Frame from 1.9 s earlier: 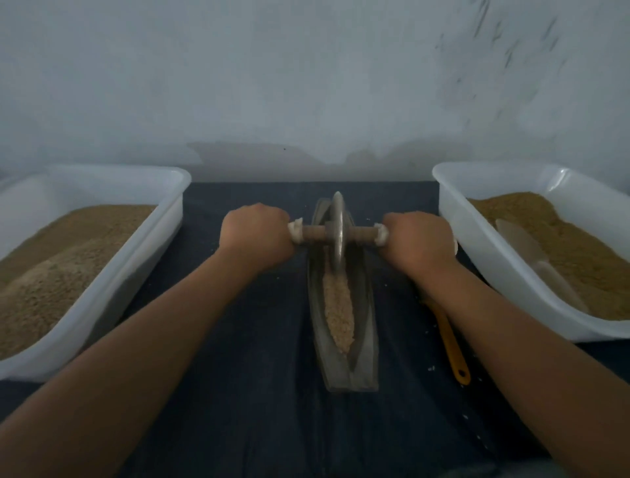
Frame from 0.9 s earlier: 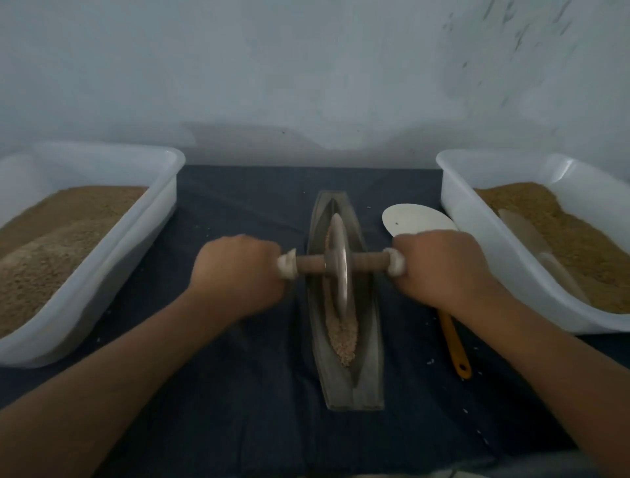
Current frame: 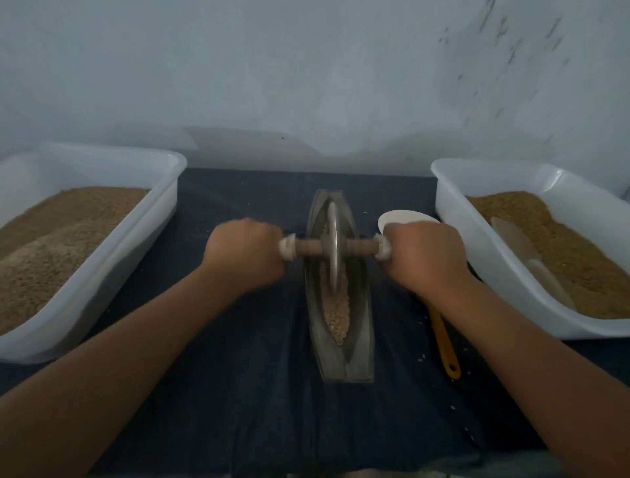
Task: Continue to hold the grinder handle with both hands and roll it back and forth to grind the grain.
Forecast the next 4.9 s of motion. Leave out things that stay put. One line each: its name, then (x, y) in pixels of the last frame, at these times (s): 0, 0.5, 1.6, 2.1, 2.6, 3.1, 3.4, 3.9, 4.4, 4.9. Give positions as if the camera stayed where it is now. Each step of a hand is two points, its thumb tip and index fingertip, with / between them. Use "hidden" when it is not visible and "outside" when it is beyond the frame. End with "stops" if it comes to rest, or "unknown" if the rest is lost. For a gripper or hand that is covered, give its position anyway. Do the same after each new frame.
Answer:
metal grinding wheel with wooden handle: (334, 247) (341, 227) (345, 236) (333, 261) (344, 287) (335, 274) (332, 227) (338, 264) (336, 294) (337, 277)
left hand: (279, 252)/(261, 257) (296, 228)/(274, 228) (290, 236)/(272, 235) (281, 267)/(258, 276) (278, 285)/(253, 285) (278, 283)/(253, 288) (292, 227)/(267, 236) (279, 270)/(257, 272) (271, 299)/(247, 305) (273, 280)/(253, 281)
right hand: (378, 243)/(383, 247) (381, 227)/(391, 243) (384, 234)/(396, 252) (382, 253)/(400, 261) (391, 282)/(412, 295) (382, 268)/(403, 278) (373, 227)/(391, 234) (383, 262)/(405, 274) (390, 293)/(415, 298) (385, 272)/(407, 287)

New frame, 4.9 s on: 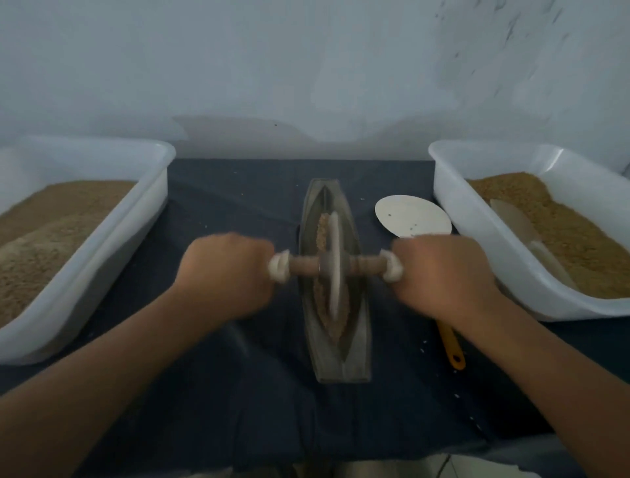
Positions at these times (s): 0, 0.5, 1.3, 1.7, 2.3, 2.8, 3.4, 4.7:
metal grinding wheel with wooden handle: (335, 265) (327, 227) (333, 284) (328, 218) (324, 221) (329, 214) stops
left hand: (269, 270)/(249, 272) (281, 228)/(259, 236) (262, 293)/(240, 292) (276, 231)/(261, 232) (276, 231)/(259, 240) (281, 213)/(260, 223) (275, 226)/(259, 230) (278, 219)/(264, 225)
right hand: (384, 258)/(406, 273) (380, 223)/(392, 236) (396, 287)/(418, 293) (372, 218)/(388, 227) (370, 218)/(391, 225) (371, 218)/(392, 228) (378, 217)/(396, 227) (379, 216)/(395, 225)

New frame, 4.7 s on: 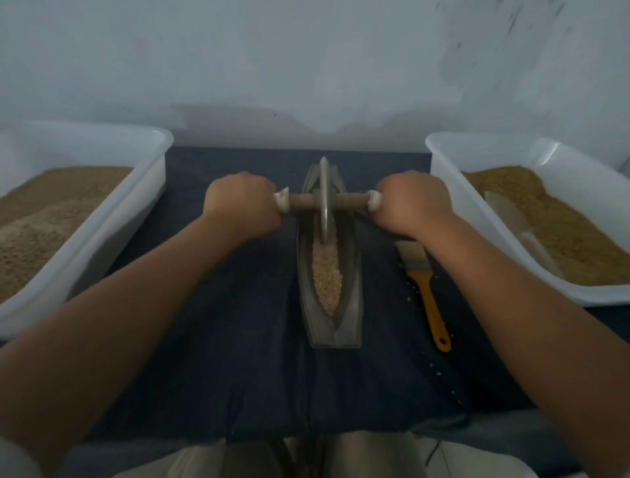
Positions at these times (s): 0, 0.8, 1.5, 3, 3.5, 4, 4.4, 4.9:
metal grinding wheel with wooden handle: (325, 201) (328, 248) (337, 266) (329, 203) (329, 224) (332, 251) (329, 227) (326, 207)
left hand: (274, 206)/(260, 212) (264, 255)/(244, 257) (261, 273)/(244, 268) (279, 211)/(259, 211) (273, 229)/(254, 232) (266, 261)/(247, 262) (272, 237)/(259, 239) (275, 216)/(259, 219)
right hand: (373, 205)/(389, 214) (383, 255)/(400, 260) (396, 286)/(387, 281) (371, 213)/(387, 221) (378, 232)/(393, 238) (387, 269)/(404, 271) (379, 236)/(392, 241) (370, 211)/(385, 218)

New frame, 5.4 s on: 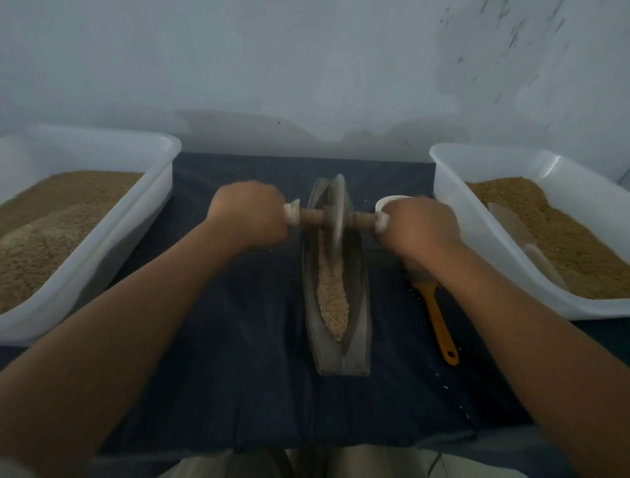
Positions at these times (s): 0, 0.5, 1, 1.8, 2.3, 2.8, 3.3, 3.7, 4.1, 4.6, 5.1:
metal grinding wheel with wooden handle: (337, 218) (340, 258) (332, 270) (331, 217) (328, 237) (335, 272) (332, 265) (326, 212) (336, 237) (334, 268) (335, 270)
left hand: (282, 224)/(265, 224) (275, 262)/(254, 264) (269, 278)/(248, 281) (283, 223)/(264, 230) (274, 250)/(257, 250) (259, 292)/(243, 288) (260, 288)/(247, 283) (281, 226)/(266, 229) (281, 242)/(262, 241) (264, 281)/(249, 281) (265, 279)/(246, 278)
right hand: (376, 225)/(392, 232) (384, 261)/(402, 270) (392, 276)/(412, 280) (374, 223)/(389, 230) (378, 242)/(392, 246) (392, 287)/(409, 290) (388, 271)/(404, 276) (367, 211)/(387, 220) (373, 244)/(389, 253) (385, 279)/(403, 279) (388, 274)/(407, 280)

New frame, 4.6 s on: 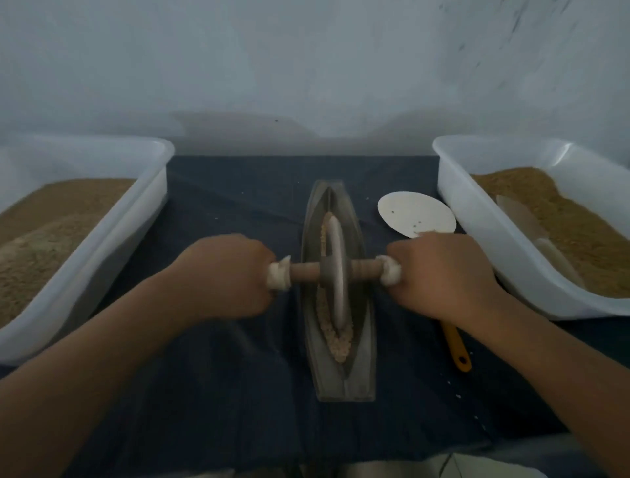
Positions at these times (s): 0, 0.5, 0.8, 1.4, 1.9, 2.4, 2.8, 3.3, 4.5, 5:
metal grinding wheel with wooden handle: (337, 271) (337, 274) (329, 217) (330, 210) (329, 234) (333, 270) (333, 238) (337, 212) (327, 216) (333, 209)
left hand: (264, 288)/(249, 288) (265, 286)/(245, 286) (280, 226)/(264, 232) (279, 220)/(264, 223) (273, 249)/(256, 251) (260, 303)/(261, 299) (269, 263)/(258, 262) (289, 222)/(270, 221) (281, 233)/(268, 233) (283, 224)/(266, 224)
right hand: (390, 280)/(410, 281) (393, 276)/(414, 282) (373, 220)/(386, 229) (371, 217)/(388, 222) (376, 238)/(392, 242) (383, 264)/(400, 272) (379, 240)/(394, 248) (373, 215)/(387, 227) (373, 217)/(386, 223) (369, 213)/(385, 220)

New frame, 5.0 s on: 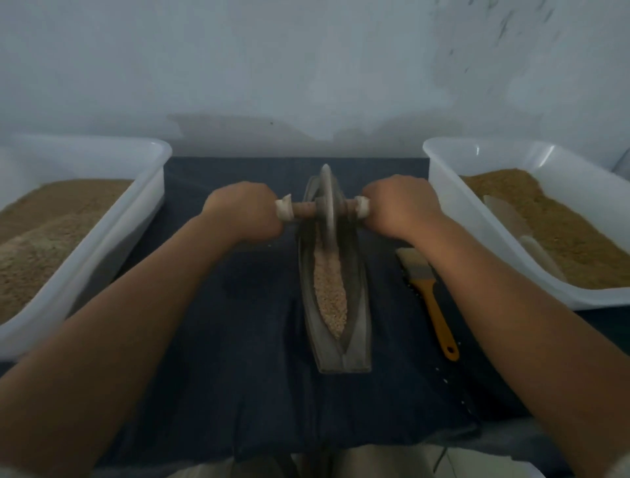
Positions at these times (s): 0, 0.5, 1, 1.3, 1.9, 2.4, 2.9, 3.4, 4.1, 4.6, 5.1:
metal grinding wheel with wooden handle: (328, 209) (332, 229) (339, 270) (329, 212) (334, 218) (332, 208) (329, 215) (333, 235) (325, 207) (330, 211) (330, 233)
left hand: (279, 224)/(263, 224) (277, 233)/(256, 239) (264, 280)/(246, 281) (276, 224)/(261, 224) (278, 227)/(264, 225) (283, 214)/(263, 213) (275, 229)/(258, 232) (274, 248)/(256, 247) (281, 221)/(262, 220) (280, 217)/(260, 216) (273, 251)/(256, 251)
right hand: (362, 213)/(378, 219) (375, 234)/(393, 243) (391, 275)/(407, 281) (367, 215)/(386, 224) (373, 224)/(389, 233) (367, 214)/(384, 226) (373, 221)/(390, 227) (377, 241)/(395, 247) (361, 215)/(384, 222) (366, 217)/(384, 228) (371, 230)/(390, 242)

